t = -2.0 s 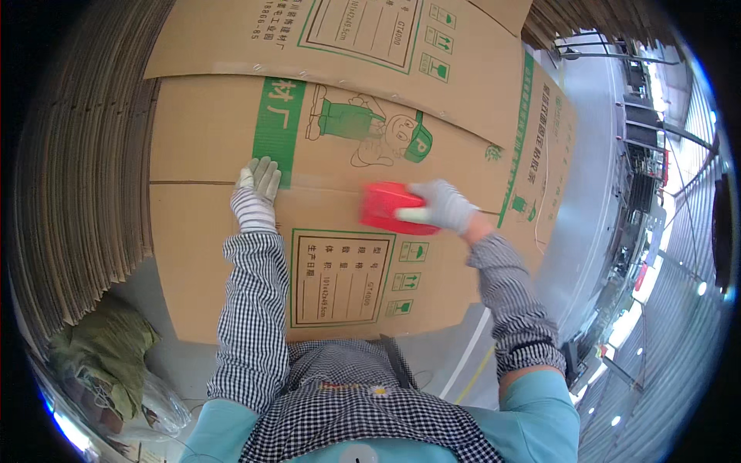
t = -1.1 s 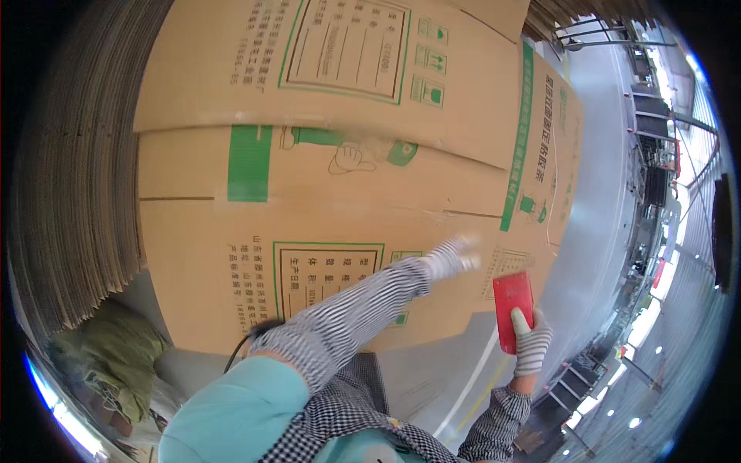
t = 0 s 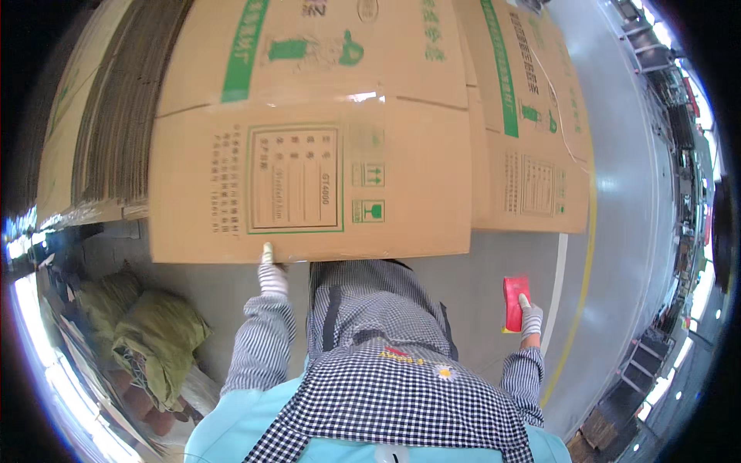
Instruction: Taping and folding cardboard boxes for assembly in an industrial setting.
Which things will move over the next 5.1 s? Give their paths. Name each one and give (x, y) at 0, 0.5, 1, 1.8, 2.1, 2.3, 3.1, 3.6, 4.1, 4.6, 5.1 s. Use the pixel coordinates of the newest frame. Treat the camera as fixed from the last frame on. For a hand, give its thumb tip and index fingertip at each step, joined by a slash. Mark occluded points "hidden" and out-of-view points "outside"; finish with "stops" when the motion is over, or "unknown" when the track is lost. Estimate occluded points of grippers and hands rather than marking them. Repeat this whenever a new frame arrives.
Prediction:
red tape dispenser: (516, 302) (517, 294) (476, 281) (463, 278) (455, 280) (454, 267) (464, 259) (459, 285) (482, 320) (484, 327) (511, 306)
flattened printed cardboard boxes: (318, 116) (305, 109) (186, 180) (111, 95) (110, 116) (110, 125) (106, 123) (132, 92) stops
flattened printed cardboard boxes: (530, 116) (530, 116) (530, 116) (530, 116) (530, 116) (530, 116) (530, 116) (530, 116) (530, 116) (543, 171) (553, 182)
left hand: (265, 242)/(276, 237) (357, 197)/(356, 193) (124, 272)/(125, 252) (94, 195)/(101, 191) (106, 212)/(112, 215) (123, 206)/(110, 221) (157, 183)/(140, 174) (281, 184)/(278, 171) (461, 233)/(455, 233) (466, 227)/(455, 225) (495, 250)/(487, 247)
right hand: (521, 295)/(520, 304) (525, 289)/(521, 292) (484, 273)/(475, 272) (467, 271)/(469, 282) (461, 271)/(453, 277) (460, 265)/(452, 267) (471, 249)/(472, 264) (465, 281)/(464, 289) (486, 320)/(480, 322) (488, 325)/(481, 327) (531, 265)/(525, 258)

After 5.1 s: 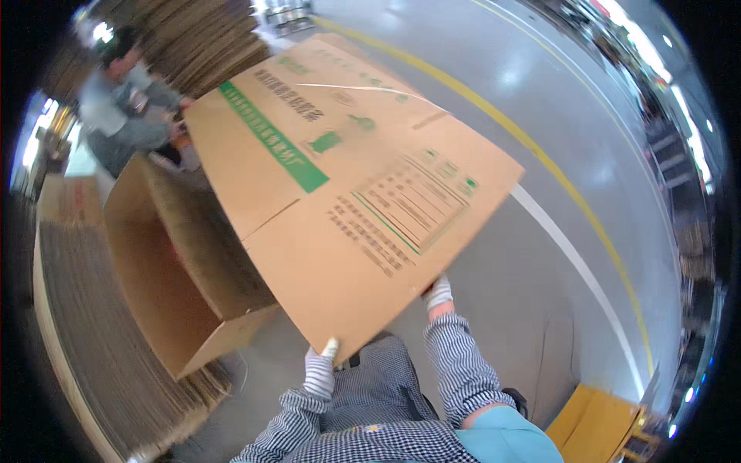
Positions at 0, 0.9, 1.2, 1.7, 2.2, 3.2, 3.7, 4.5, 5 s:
red tape dispenser: (450, 347) (421, 240) (376, 300) (428, 264) (420, 297) (370, 326) (407, 292) (451, 278) (453, 271)
flattened printed cardboard boxes: (342, 174) (343, 149) (259, 286) (308, 268) (317, 274) (317, 286) (321, 291) (323, 285) (314, 277)
left hand: (334, 334)/(332, 332) (408, 325)/(384, 299) (344, 327)/(331, 325) (357, 315)/(363, 316) (343, 306)/(351, 297) (324, 353)/(321, 358) (324, 357)/(325, 357) (318, 354)/(316, 364) (400, 284)/(399, 284)
right hand: (443, 271)/(432, 268) (404, 268)/(410, 245) (385, 310)/(380, 290) (433, 270)/(430, 257) (426, 296)/(419, 291) (372, 329)/(376, 314) (406, 295)/(411, 284) (450, 285)/(457, 271) (454, 274)/(457, 269)

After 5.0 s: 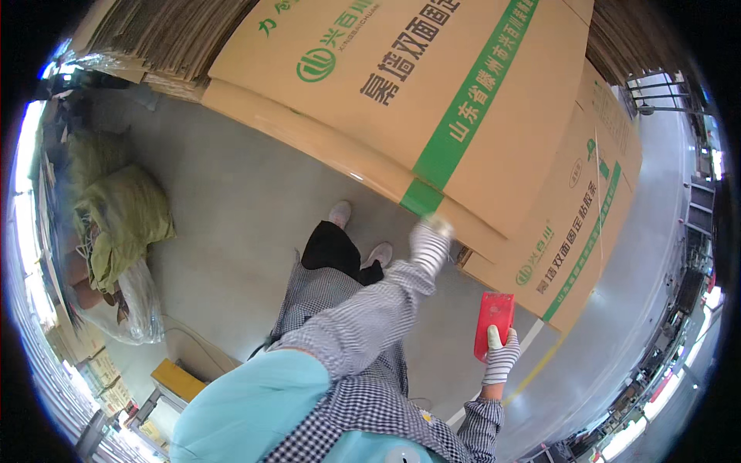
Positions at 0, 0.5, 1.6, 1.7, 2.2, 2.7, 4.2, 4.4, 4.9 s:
red tape dispenser: (494, 324) (441, 310) (314, 208) (312, 207) (416, 263) (455, 208) (444, 309) (444, 346) (476, 444)
flattened printed cardboard boxes: (411, 81) (396, 93) (376, 107) (378, 105) (370, 101) (380, 98) (416, 60) (439, 56) (444, 151)
left hand: (447, 228)/(445, 225) (334, 196)/(352, 210) (244, 140)/(231, 138) (247, 144)/(245, 145) (243, 146)/(248, 146) (232, 161)/(234, 166) (276, 161)/(300, 157) (268, 144)/(287, 144) (239, 277)/(257, 260)
right hand: (493, 328)/(498, 329) (454, 314)/(446, 302) (308, 215)/(340, 214) (306, 218)/(339, 215) (406, 262)/(429, 265) (440, 222)/(470, 224) (459, 323)/(453, 316) (454, 362)/(451, 347) (468, 441)/(476, 440)

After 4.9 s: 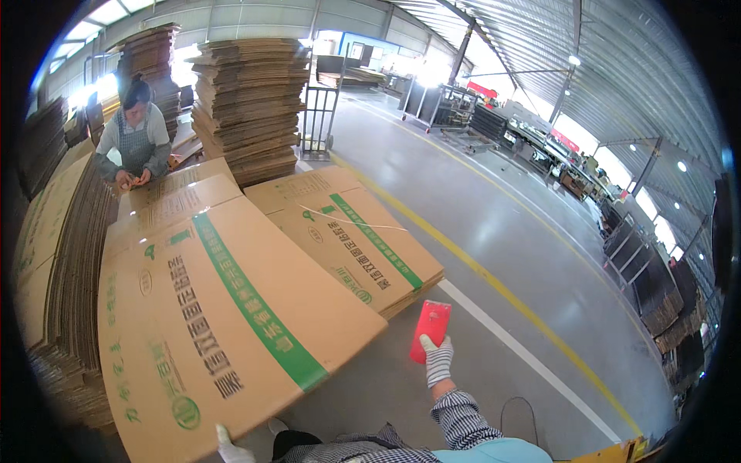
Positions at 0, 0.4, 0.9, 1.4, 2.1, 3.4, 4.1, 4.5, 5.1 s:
red tape dispenser: (431, 330) (406, 356) (389, 381) (399, 381) (449, 420) (482, 367) (388, 374) (297, 381) (243, 365)
flattened printed cardboard boxes: (214, 301) (244, 346) (230, 366) (228, 366) (224, 354) (260, 376) (255, 391) (233, 377) (191, 370)
left hand: (217, 428)/(222, 422) outside/(279, 460) outside outside (272, 461)/(276, 456) (331, 437)/(319, 422) (408, 424)/(401, 407) outside (209, 368)/(222, 355)
right hand: (421, 336)/(431, 330) (405, 373)/(421, 355) (397, 399)/(407, 380) (403, 401)/(413, 380) (457, 436)/(465, 417) (479, 370)/(479, 365) (393, 368)/(388, 363) (302, 366)/(300, 371) (252, 372)/(250, 358)

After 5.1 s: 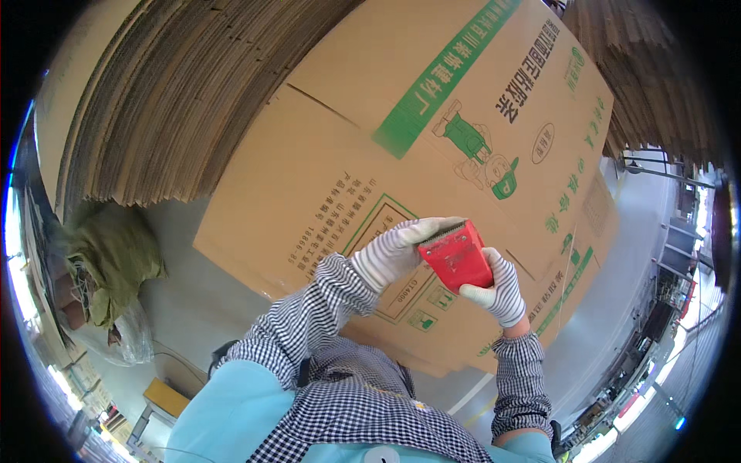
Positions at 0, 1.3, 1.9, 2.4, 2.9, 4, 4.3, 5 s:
red tape dispenser: (457, 257) (537, 255) (482, 289) (447, 240) (434, 221) (518, 357) (480, 350) hidden
flattened printed cardboard boxes: (405, 174) (423, 193) (414, 187) (414, 187) (400, 197) (434, 180) (422, 194) (385, 226)
left hand: (434, 218)/(463, 223) (347, 124)/(356, 124) (467, 250)/(485, 258) (364, 153)/(363, 153) (346, 140)/(352, 138) (378, 178)/(380, 149) (288, 281)/(279, 267) (306, 372)/(297, 347)
right hand: (459, 287)/(470, 258) (512, 262)/(526, 259) (488, 301)/(490, 288) (440, 239)/(454, 233) (438, 220)/(456, 218) (524, 352)/(520, 352) (478, 346)/(484, 346) (450, 351)/(451, 345)

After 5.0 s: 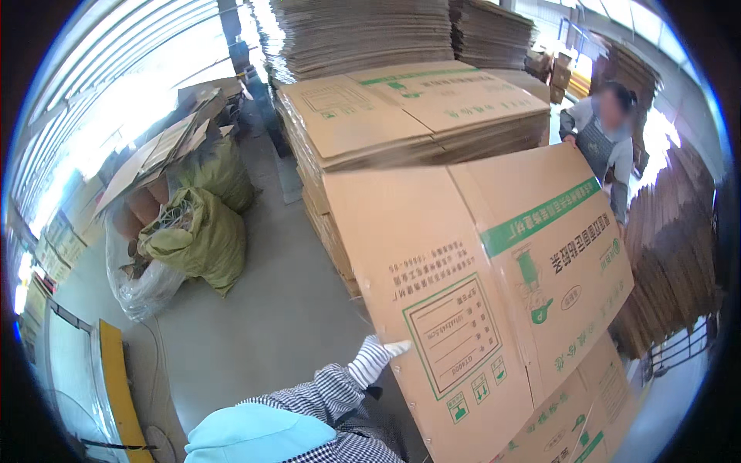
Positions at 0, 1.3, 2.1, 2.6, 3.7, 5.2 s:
red tape dispenser: hidden (414, 432) outside outside hidden outside
flattened printed cardboard boxes: (492, 278) (445, 101) hidden hidden hidden hidden
flattened printed cardboard boxes: (579, 411) (579, 411) outside outside outside (480, 434)
left hand: (408, 344)/(407, 332) (363, 116)/(353, 112) (422, 458)/(421, 452) (433, 450)/(423, 441) outside outside
right hand: (471, 451)/(470, 453) (417, 429)/(414, 431) outside outside outside outside

